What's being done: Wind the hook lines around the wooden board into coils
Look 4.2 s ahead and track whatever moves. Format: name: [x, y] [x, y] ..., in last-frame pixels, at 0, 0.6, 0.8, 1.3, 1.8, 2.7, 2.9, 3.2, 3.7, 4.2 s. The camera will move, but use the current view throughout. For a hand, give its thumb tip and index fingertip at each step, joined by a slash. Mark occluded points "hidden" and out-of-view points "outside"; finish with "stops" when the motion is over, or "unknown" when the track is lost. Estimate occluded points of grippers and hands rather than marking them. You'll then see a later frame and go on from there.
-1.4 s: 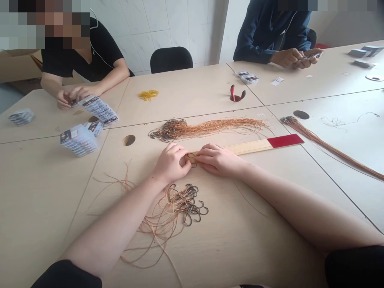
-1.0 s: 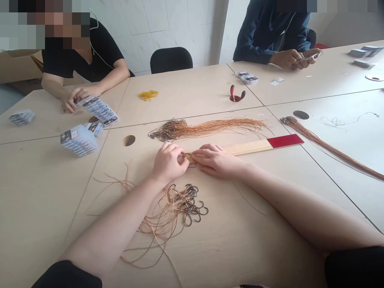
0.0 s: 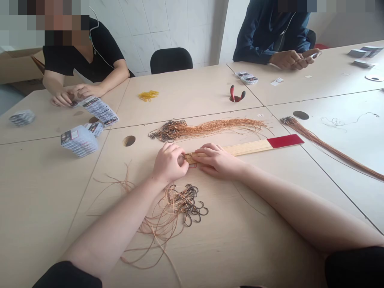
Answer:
wooden board with red end: [246, 148] [246, 148] [246, 148] [246, 148] [245, 147] [237, 148] [236, 148] [237, 147] [232, 148] [240, 147]
left hand: [184, 160]/[186, 157] [184, 160]/[187, 156] [186, 161]/[189, 154] [192, 164]/[193, 155] [190, 162]/[191, 154] [187, 161]/[191, 156] [186, 159]/[190, 154] stops
right hand: [201, 168]/[192, 160] [202, 167]/[192, 160] [203, 165]/[193, 159] [204, 163]/[194, 155] [203, 162]/[195, 154] [202, 162]/[193, 151] [204, 161]/[194, 146] [212, 157]/[204, 154] [236, 147]/[236, 150] [206, 155]/[199, 141]

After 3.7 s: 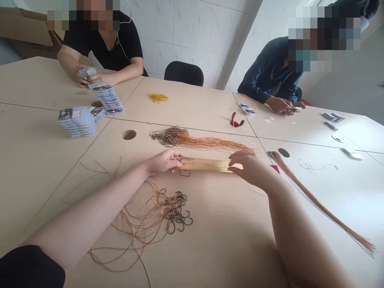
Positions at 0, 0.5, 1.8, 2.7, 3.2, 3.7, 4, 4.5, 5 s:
wooden board with red end: [228, 166] [235, 167] [230, 168] [230, 168] [230, 169] [230, 169] [230, 169] [233, 172] [235, 175]
left hand: [184, 166]/[190, 162] [184, 167]/[190, 161] [182, 169]/[190, 165] [183, 167]/[187, 167] [183, 167]/[187, 168] [183, 168]/[187, 167] [183, 168]/[186, 168] [185, 173]/[191, 170] [185, 174]/[191, 171]
right hand: [230, 166]/[230, 169] [204, 166]/[200, 153] [197, 172]/[190, 160] [198, 172]/[189, 160] [199, 172]/[190, 160] [199, 172]/[190, 160] [199, 172]/[190, 160] [195, 172]/[192, 166] [197, 169]/[193, 164]

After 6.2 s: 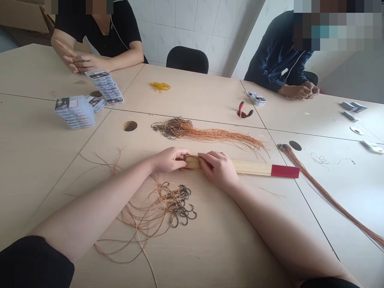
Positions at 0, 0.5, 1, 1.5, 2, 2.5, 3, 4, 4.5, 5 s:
left hand: [189, 166]/[195, 163] [189, 166]/[194, 163] [190, 165]/[194, 163] [190, 167]/[194, 164] [188, 163]/[195, 161] [183, 158]/[196, 156] [182, 158]/[197, 155] [187, 161]/[195, 158] [194, 165]/[196, 165] [190, 162]/[189, 165]
right hand: [202, 160]/[198, 156] [200, 158]/[198, 157] [200, 158]/[199, 157] [201, 158]/[198, 157] [202, 161]/[200, 156] [202, 164]/[203, 163] [202, 165]/[202, 163] [203, 163]/[202, 159] [207, 160]/[201, 157] [199, 169]/[197, 156]

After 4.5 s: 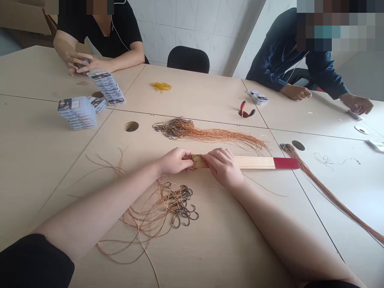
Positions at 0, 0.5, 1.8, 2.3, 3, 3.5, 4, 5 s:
wooden board with red end: [245, 162] [242, 163] [254, 170] [258, 173] [243, 160] stops
left hand: [195, 165]/[198, 165] [191, 162]/[191, 165] [191, 160]/[187, 167] [191, 156]/[191, 165] [192, 159]/[194, 160] stops
right hand: [208, 160]/[202, 157] [201, 169]/[198, 156] [206, 166]/[199, 166] [206, 163]/[202, 165] [202, 164]/[198, 151] stops

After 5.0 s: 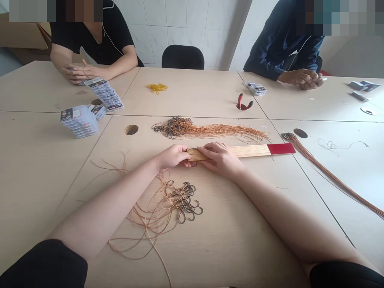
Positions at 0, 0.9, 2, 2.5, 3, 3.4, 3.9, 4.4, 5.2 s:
left hand: [193, 157]/[196, 159] [193, 157]/[197, 159] [193, 152]/[194, 156] [193, 153]/[195, 157] [194, 156]/[194, 158] [194, 155]/[194, 158] [193, 155]/[193, 158] [195, 155]/[184, 156] [194, 156]/[188, 162]

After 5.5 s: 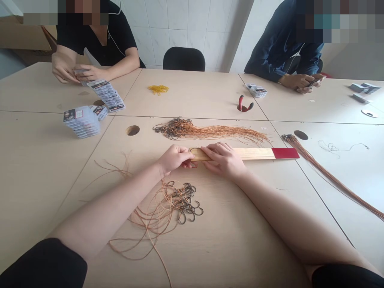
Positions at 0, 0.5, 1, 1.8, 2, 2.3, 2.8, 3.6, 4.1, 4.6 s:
left hand: [195, 157]/[190, 162] [193, 155]/[192, 162] [194, 155]/[190, 154] [194, 158]/[194, 153] [193, 158]/[194, 154] [193, 158]/[194, 154] [192, 156]/[195, 154] [192, 154]/[193, 155] [192, 155]/[194, 153] [193, 157]/[198, 152]
right hand: [205, 162]/[201, 148] [208, 159]/[203, 146] [206, 162]/[201, 149] [205, 162]/[200, 155] [206, 162]/[201, 160] [206, 162]/[199, 161] [206, 162]/[198, 160] [206, 163]/[196, 162] [206, 164]/[197, 161] [208, 161]/[198, 157]

